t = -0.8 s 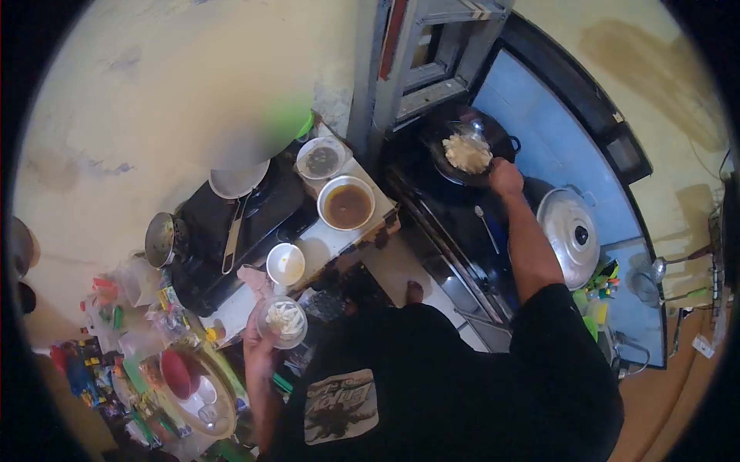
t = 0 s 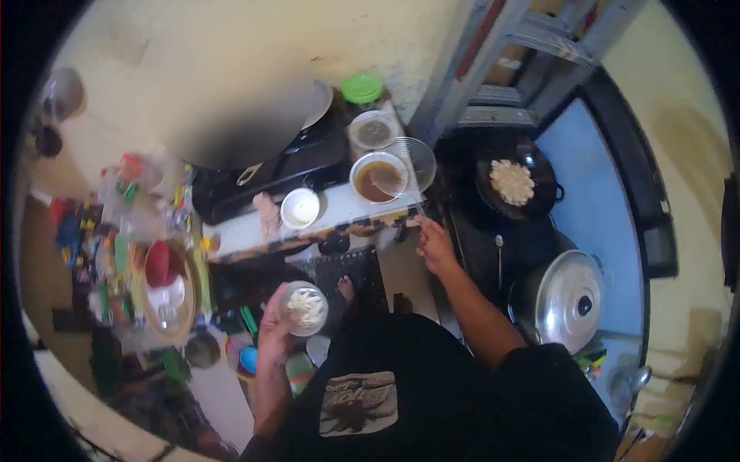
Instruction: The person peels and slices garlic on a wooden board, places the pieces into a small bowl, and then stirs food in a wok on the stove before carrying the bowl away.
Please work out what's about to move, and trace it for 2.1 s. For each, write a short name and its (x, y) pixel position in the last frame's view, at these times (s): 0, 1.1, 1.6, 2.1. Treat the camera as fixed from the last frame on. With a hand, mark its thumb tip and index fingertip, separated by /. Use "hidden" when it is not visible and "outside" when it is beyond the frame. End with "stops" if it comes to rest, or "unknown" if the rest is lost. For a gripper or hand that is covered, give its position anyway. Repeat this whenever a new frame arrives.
small bowl of sliced garlic: (304, 308) outside outside outside
left hand: (298, 317)/(285, 286) outside outside outside
right hand: (423, 224)/(416, 217) outside outside outside

